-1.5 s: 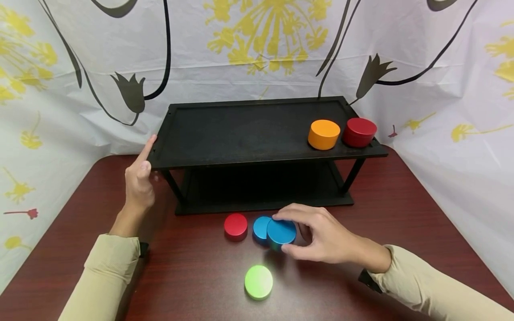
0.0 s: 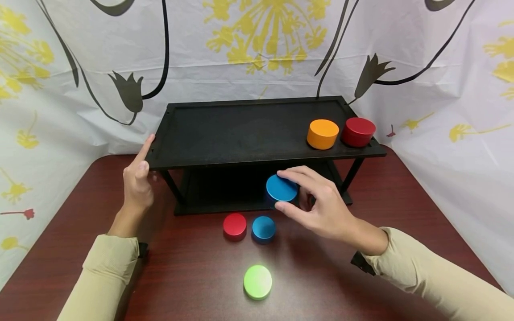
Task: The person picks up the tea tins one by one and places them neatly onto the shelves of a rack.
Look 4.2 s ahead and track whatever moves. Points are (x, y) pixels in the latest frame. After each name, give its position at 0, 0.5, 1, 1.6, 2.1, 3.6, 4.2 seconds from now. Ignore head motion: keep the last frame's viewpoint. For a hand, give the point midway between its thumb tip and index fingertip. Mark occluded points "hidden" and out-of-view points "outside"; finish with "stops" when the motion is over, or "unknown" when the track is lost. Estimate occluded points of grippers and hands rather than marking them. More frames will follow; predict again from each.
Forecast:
round blue tea tin: (282, 190) (285, 179) (285, 161) (286, 142) (286, 135) stops
right hand: (282, 191) (285, 178) (287, 164) (288, 144) (288, 133) (289, 131) (291, 127)

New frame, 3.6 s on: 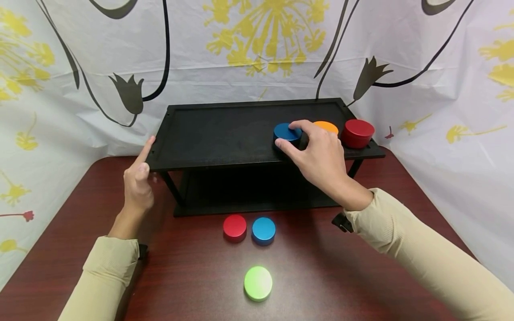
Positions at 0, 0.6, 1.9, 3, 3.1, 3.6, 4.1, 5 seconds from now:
right hand: (289, 133) (291, 128) (288, 181) (273, 219) (271, 225) (265, 249) (262, 272) (260, 286)

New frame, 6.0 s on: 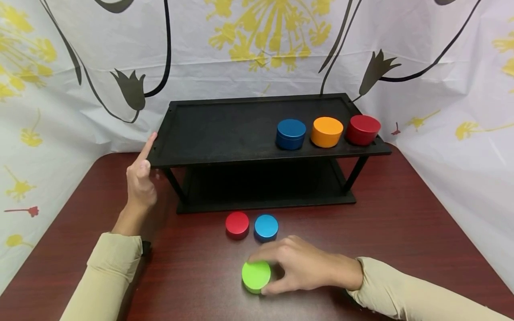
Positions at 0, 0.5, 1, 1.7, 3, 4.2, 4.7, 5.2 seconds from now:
round lime green tea tin: (256, 276) (252, 264) (247, 248) (250, 210) (252, 173) (253, 144) (251, 138) (251, 134)
right hand: (258, 278) (253, 264) (249, 248) (252, 212) (254, 172) (254, 144) (252, 137) (251, 131)

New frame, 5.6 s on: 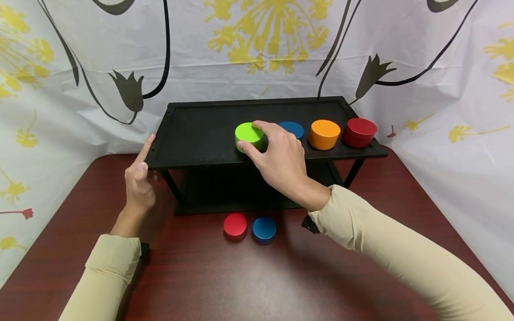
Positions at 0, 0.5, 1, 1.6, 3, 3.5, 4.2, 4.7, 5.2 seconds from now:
right hand: (250, 134) (252, 134) (252, 133) (253, 140) (259, 209) (259, 221) (262, 227) stops

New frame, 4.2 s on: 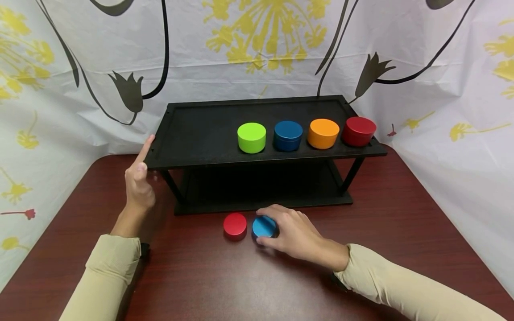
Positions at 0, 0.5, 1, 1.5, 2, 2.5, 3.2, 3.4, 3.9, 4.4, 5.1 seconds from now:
round blue tea tin: (264, 229) (264, 229) (262, 229) (261, 227) (257, 225) (256, 225) (232, 218) (228, 216) (224, 206) (222, 193) (220, 181)
right hand: (261, 227) (263, 230) (262, 229) (260, 228) (256, 227) (255, 227) (232, 220) (228, 217) (223, 208) (222, 194) (219, 183)

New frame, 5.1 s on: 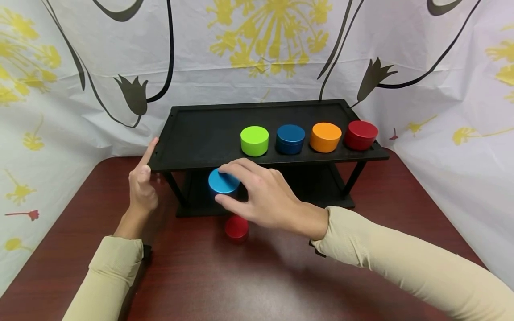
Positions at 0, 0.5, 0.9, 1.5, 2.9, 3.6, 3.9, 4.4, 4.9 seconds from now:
round blue tea tin: (223, 184) (222, 173) (219, 167) (219, 152) (219, 142) stops
right hand: (222, 185) (221, 174) (218, 167) (217, 152) (217, 140) (218, 141) (219, 142) (227, 141) (234, 170)

